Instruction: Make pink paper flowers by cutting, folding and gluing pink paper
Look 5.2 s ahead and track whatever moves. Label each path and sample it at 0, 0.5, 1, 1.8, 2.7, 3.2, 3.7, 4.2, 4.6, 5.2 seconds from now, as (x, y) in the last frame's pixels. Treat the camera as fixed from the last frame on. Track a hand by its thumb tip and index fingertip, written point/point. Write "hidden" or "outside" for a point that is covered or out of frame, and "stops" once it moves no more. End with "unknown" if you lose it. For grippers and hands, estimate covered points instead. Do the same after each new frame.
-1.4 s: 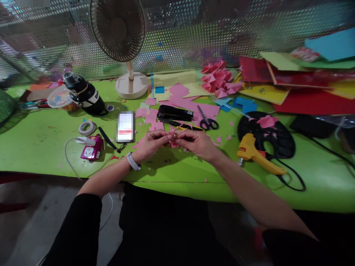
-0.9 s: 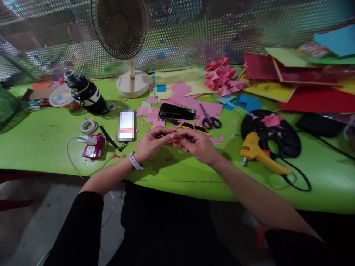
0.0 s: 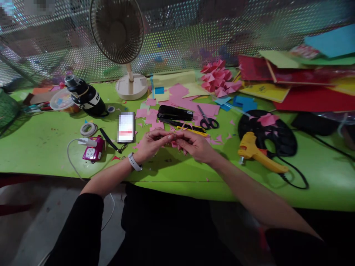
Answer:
right hand: (174, 141)/(170, 140) (174, 141)/(171, 142) (174, 142)/(170, 142) (185, 137)/(184, 140) (181, 132)/(176, 131) (178, 138)/(174, 138) (178, 139)/(175, 141) (176, 143)/(171, 143) (175, 145)/(171, 146) (172, 145)/(171, 144)

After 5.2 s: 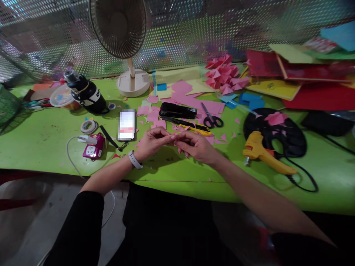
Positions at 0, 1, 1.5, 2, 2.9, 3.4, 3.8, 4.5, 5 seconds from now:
thin rolled paper stamen: (175, 136) (174, 136) (176, 136) (175, 136) (168, 126) (169, 127) (173, 129) (174, 133) (177, 132)
left hand: (176, 138)/(171, 140) (175, 138)/(172, 138) (175, 139)/(174, 138) (175, 138)/(172, 140) (169, 128)/(166, 130) (170, 129)/(167, 131) (172, 134)/(170, 133) (173, 139)/(176, 136) (173, 139)/(176, 129)
right hand: (174, 143)/(173, 143) (176, 141)/(173, 142) (177, 141)/(175, 145) (177, 142)/(175, 145) (239, 112)/(237, 115) (231, 104)/(231, 108) (221, 101)/(222, 105) (179, 138)/(174, 136) (183, 138)/(176, 136)

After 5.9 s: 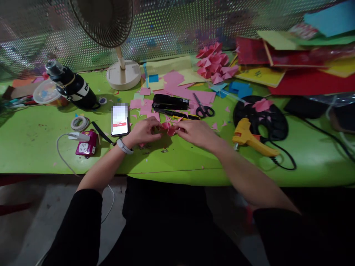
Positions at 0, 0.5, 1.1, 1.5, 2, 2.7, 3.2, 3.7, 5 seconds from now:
yellow hot glue gun: (247, 135) (247, 135) (245, 134) (247, 131) (226, 109) (188, 127) (186, 127) stops
folded pink paper flower: (169, 128) (172, 128) (168, 123) (169, 124) (163, 121) (159, 116) stops
left hand: (162, 135)/(164, 129) (167, 133)/(164, 128) (168, 127)/(162, 127) (168, 129)/(162, 127) (166, 125)/(159, 124) stops
right hand: (177, 131)/(176, 131) (180, 132)/(178, 130) (249, 142)/(252, 133) (248, 139)/(254, 130) (212, 123)/(213, 121) (179, 137)/(180, 133) (177, 136)/(178, 132) (176, 136)/(177, 130) (176, 136)/(179, 134)

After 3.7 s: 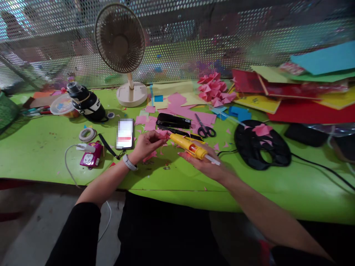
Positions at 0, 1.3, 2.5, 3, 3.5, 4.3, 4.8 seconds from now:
yellow hot glue gun: (189, 146) (187, 147) (259, 156) (251, 156) stops
folded pink paper flower: (163, 134) (162, 135) (167, 132) (170, 133) (170, 135) (171, 136) (170, 131)
thin rolled paper stamen: hidden hidden hidden hidden hidden (168, 165) (176, 142)
right hand: (179, 154)/(180, 148) (179, 154)/(182, 152) (257, 163)/(266, 157) (210, 163)/(207, 161) (171, 161)/(166, 161) (170, 165)/(169, 166) (179, 146)/(177, 147)

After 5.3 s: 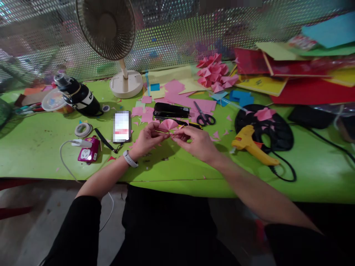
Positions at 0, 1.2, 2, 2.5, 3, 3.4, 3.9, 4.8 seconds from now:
folded pink paper flower: (168, 126) (170, 130) (170, 132) (171, 131) (172, 133) (174, 133) (173, 130) (168, 133)
thin rolled paper stamen: (169, 133) (175, 129) (176, 130) (176, 129) hidden hidden hidden hidden
left hand: (169, 137)/(162, 129) (167, 138)/(168, 134) (167, 139)/(168, 137) (167, 138)/(168, 136) (169, 142)/(169, 139) (165, 142)/(169, 139) (164, 139)/(169, 135) (162, 136)/(161, 139)
right hand: (174, 138)/(173, 136) (176, 135)/(175, 136) (176, 134)/(174, 135) (178, 134)/(178, 129) (177, 134)/(175, 130) (177, 135)/(175, 130) (178, 132)/(177, 130) (174, 135)/(170, 135)

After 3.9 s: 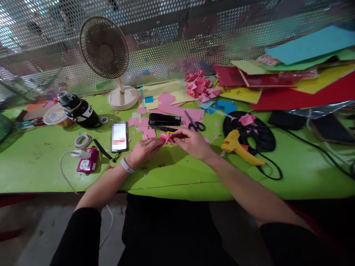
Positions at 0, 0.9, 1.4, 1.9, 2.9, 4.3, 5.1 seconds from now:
folded pink paper flower: (167, 138) (163, 141) (180, 123) hidden hidden hidden hidden
rectangular pink paper sheet: hidden hidden hidden hidden hidden (160, 103) (156, 134)
irregular pink paper piece: (166, 99) (166, 99) (166, 99) (166, 99) hidden (160, 94) (165, 100)
left hand: (160, 146)/(164, 142) (158, 143)/(157, 147) (160, 143)/(160, 143) (161, 144)/(160, 146) (162, 149)/(161, 153) (156, 138)/(158, 141) (153, 135)/(153, 131)
right hand: (172, 139)/(171, 138) (169, 142)/(165, 142) (187, 122)/(188, 125) (186, 108)/(187, 109) unknown

